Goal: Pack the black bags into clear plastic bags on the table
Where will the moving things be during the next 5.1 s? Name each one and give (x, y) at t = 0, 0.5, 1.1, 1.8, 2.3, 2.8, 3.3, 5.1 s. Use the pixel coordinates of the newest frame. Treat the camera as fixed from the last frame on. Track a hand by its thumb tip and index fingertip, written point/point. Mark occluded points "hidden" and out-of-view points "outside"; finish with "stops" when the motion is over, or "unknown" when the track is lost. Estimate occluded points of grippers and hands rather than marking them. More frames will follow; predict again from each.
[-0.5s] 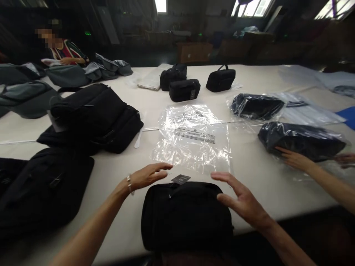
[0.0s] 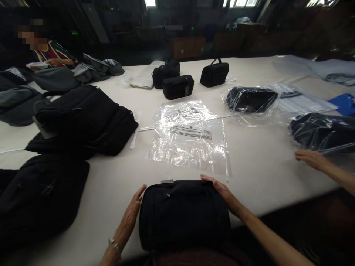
black toiletry bag: (184, 214) (196, 220) (199, 223) (197, 214) (193, 197) (195, 192) (195, 192) (192, 203)
clear plastic bag: (190, 138) (190, 138) (190, 138) (190, 138) (190, 138) (190, 135) (191, 139) (195, 164)
left hand: (141, 199)/(147, 187) (164, 191)/(164, 199) (196, 191)/(198, 190) (201, 185)/(203, 178) (184, 164)/(183, 166) (182, 154)/(180, 156) (187, 154)/(184, 147) (159, 184)/(160, 180)
right hand: (216, 181)/(204, 178) (220, 174)/(214, 189) (204, 189)/(195, 175) (210, 190)/(206, 188) (217, 191)/(219, 191) (204, 163)/(204, 162) (205, 155)/(209, 153) (227, 191)/(224, 188)

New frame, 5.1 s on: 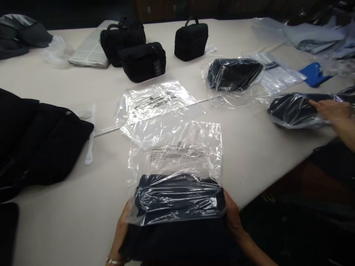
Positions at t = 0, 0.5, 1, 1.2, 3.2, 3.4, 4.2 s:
black toiletry bag: (177, 218) (179, 226) (177, 214) (182, 175) (184, 145) (185, 143) (178, 160)
clear plastic bag: (176, 174) (178, 195) (177, 205) (180, 179) (181, 149) (184, 146) (176, 162)
right hand: (215, 196)/(211, 190) (232, 227)/(224, 227) (221, 227)/(218, 228) (218, 207)/(222, 206) unknown

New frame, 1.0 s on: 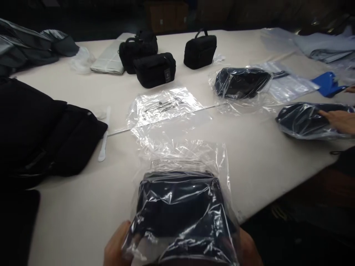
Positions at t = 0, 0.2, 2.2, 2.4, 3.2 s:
black toiletry bag: (180, 214) (187, 177) (190, 149) (191, 147) (183, 162)
clear plastic bag: (182, 203) (185, 180) (186, 153) (189, 150) (181, 165)
left hand: (142, 223)/(139, 230) (143, 197)/(141, 207) (183, 183)/(190, 177) (190, 178)/(196, 175) (181, 187)/(185, 180)
right hand: (224, 232)/(221, 234) (221, 212)/(225, 212) unknown

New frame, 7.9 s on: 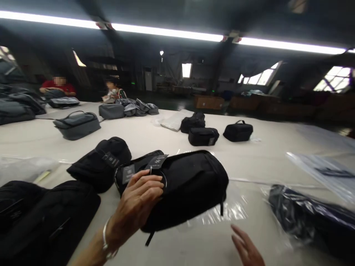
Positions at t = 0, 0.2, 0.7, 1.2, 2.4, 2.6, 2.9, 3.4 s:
black toiletry bag: (177, 188) outside outside outside outside outside outside outside
clear plastic bag: (225, 207) (225, 207) (225, 207) (225, 207) (225, 207) (225, 207) (208, 184) (217, 181)
left hand: (158, 195)/(163, 199) outside outside outside outside (216, 221)/(215, 220) (202, 208)/(201, 208) (206, 194)/(203, 196)
right hand: (244, 235)/(240, 225) (297, 249)/(289, 234) outside/(222, 255) (257, 261)/(240, 251) outside outside (263, 242)/(263, 251) (220, 203)/(220, 207)

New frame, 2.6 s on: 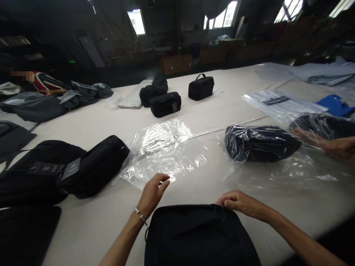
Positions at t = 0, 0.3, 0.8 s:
black toiletry bag: (200, 238) (193, 219) (193, 219)
left hand: (169, 183)/(171, 181) (167, 173)/(166, 174) (165, 162)/(164, 165)
right hand: (221, 201)/(217, 208) (211, 179)/(212, 184) (180, 164)/(180, 167)

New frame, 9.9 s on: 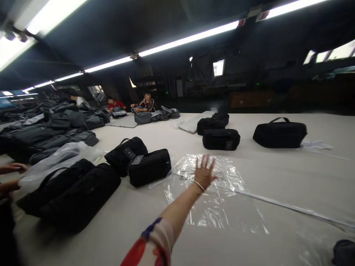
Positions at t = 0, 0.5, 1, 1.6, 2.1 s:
black toiletry bag with hang tag: (150, 168) (146, 171) (142, 173) (144, 256) (132, 265)

